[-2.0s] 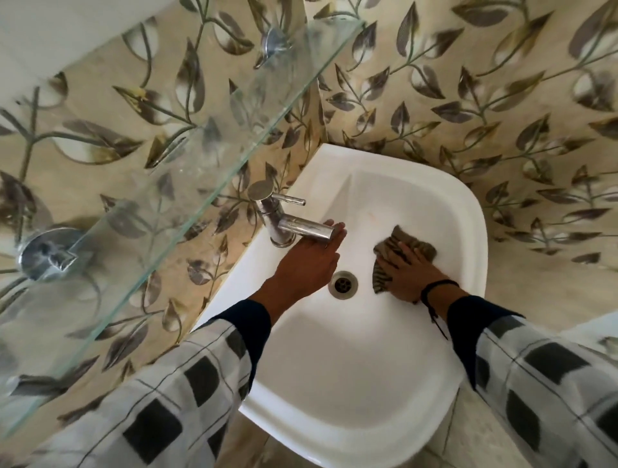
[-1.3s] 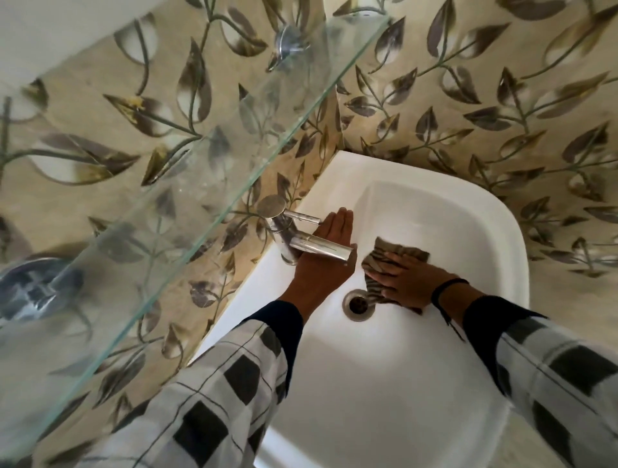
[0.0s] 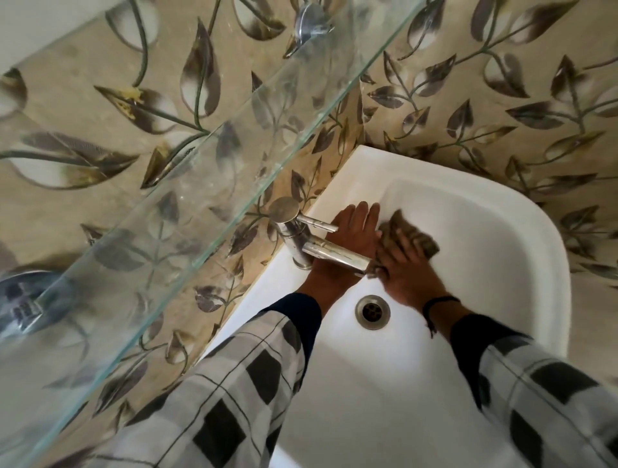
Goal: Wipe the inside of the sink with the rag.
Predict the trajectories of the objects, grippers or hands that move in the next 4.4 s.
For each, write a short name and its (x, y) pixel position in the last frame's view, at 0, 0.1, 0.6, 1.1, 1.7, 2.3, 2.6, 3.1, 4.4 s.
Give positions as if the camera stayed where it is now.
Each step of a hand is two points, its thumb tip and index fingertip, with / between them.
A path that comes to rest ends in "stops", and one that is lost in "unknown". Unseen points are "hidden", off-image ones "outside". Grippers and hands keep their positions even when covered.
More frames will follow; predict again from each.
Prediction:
brown checked rag: (404, 243) (394, 271) (405, 276) (416, 260) (371, 370) (375, 316) (408, 360) (377, 315) (459, 365)
right hand: (382, 268)/(380, 241) (379, 289)/(370, 269) (396, 290)/(378, 269) (404, 275)/(396, 246) (360, 391)/(343, 355) (352, 332)/(348, 306) (394, 373)/(375, 343) (356, 325)/(351, 296) (439, 391)/(432, 346)

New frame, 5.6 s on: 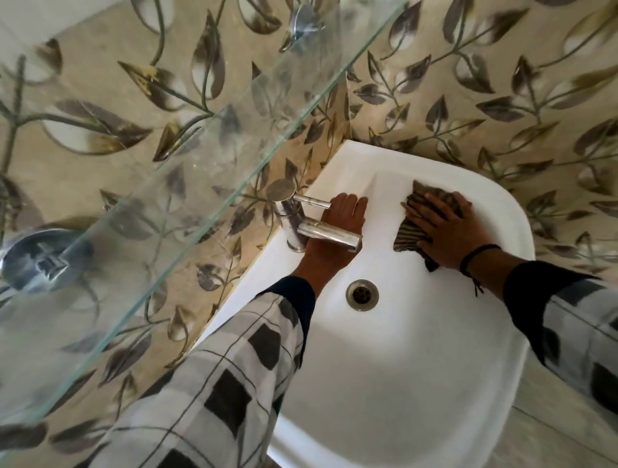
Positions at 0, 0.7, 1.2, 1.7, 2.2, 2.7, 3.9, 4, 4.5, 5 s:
brown checked rag: (428, 222) (340, 374) (305, 380) (339, 357) (324, 380) (405, 386) (322, 318) (321, 309) (330, 271) (348, 241)
left hand: (357, 219)/(359, 197) (358, 218)/(359, 197) (358, 218)/(360, 199) (359, 222)/(360, 203) (363, 227)/(361, 202) (322, 287)/(330, 271) (281, 280)/(292, 258) (284, 278)/(294, 255) (285, 287)/(295, 266) (288, 279)/(295, 259)
right hand: (418, 238)/(410, 207) (323, 389)/(331, 350) (278, 385)/(289, 350) (322, 375)/(322, 338) (311, 396)/(314, 357) (395, 403)/(383, 368) (321, 309)/(310, 311) (319, 302)/(314, 292) (335, 265)/(329, 262) (349, 238)/(349, 225)

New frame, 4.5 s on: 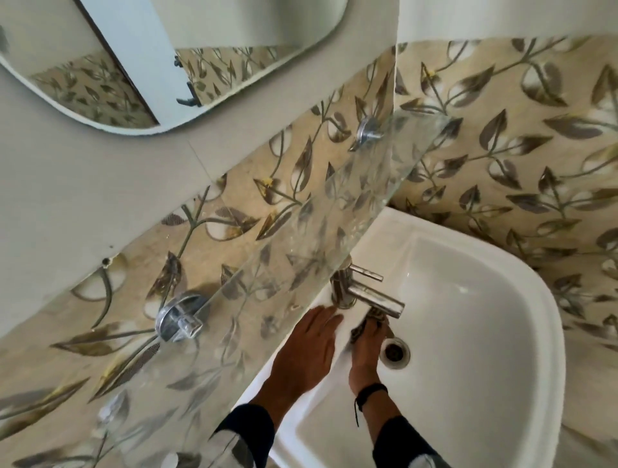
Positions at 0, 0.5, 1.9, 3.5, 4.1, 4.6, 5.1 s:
brown checked rag: (368, 323) (386, 297) (370, 310) hidden (352, 346) (326, 408) (346, 456)
right hand: (373, 318)/(367, 315) (387, 295)/(387, 282) (372, 312)/(365, 311) unknown

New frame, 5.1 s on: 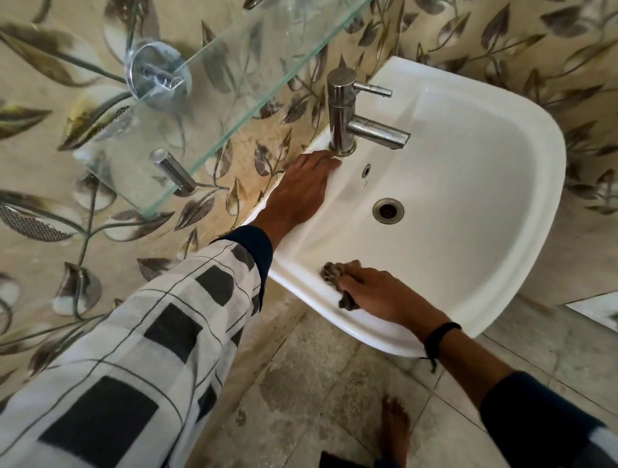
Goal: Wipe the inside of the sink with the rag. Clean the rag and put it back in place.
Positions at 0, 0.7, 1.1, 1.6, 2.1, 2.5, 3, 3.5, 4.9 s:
brown checked rag: (339, 280) (386, 289) (384, 282) (380, 300) (410, 244) (421, 233) (440, 209) (467, 179) (459, 121)
left hand: (323, 173)/(335, 162) (330, 173)/(335, 163) (332, 174)/(335, 164) (335, 185)/(337, 163) (376, 234)/(383, 204) (406, 223)/(388, 221) (442, 238)/(401, 196) (407, 148)/(417, 144) (480, 11)/(452, 35)
right hand: (341, 280)/(343, 292) (378, 298)/(382, 290) (370, 286)/(367, 280) (377, 308)/(386, 314) (427, 229)/(397, 233) (443, 162)/(412, 202) (433, 157)/(427, 161) (528, 204)/(483, 139) outside/(511, 9)

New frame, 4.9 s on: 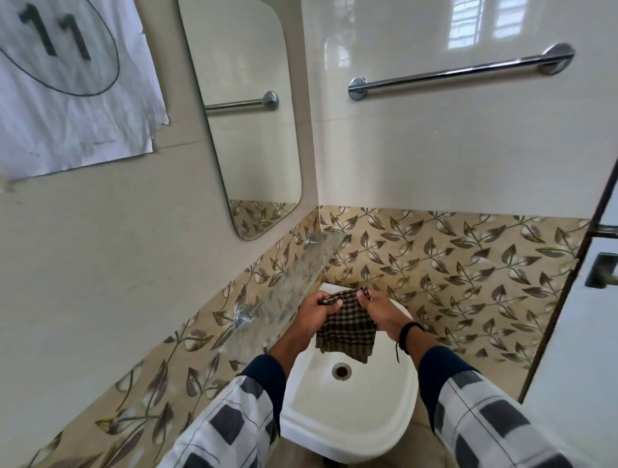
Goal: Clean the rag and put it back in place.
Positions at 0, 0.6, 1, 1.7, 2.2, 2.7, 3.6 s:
brown checked rag: (346, 324) (347, 304) (348, 283) (349, 252) (343, 253) (314, 250) (259, 323)
left hand: (341, 303)/(338, 305) (340, 282)/(331, 283) (338, 281)/(336, 274) (336, 251)/(318, 224) (327, 255)/(329, 238) (306, 243)/(301, 242) (231, 334)/(225, 327)
right hand: (357, 289)/(349, 298) (352, 297)/(350, 283) (352, 261)/(349, 254) (355, 222)/(361, 204) (348, 225)/(354, 225) (326, 232)/(325, 234) (264, 308)/(268, 302)

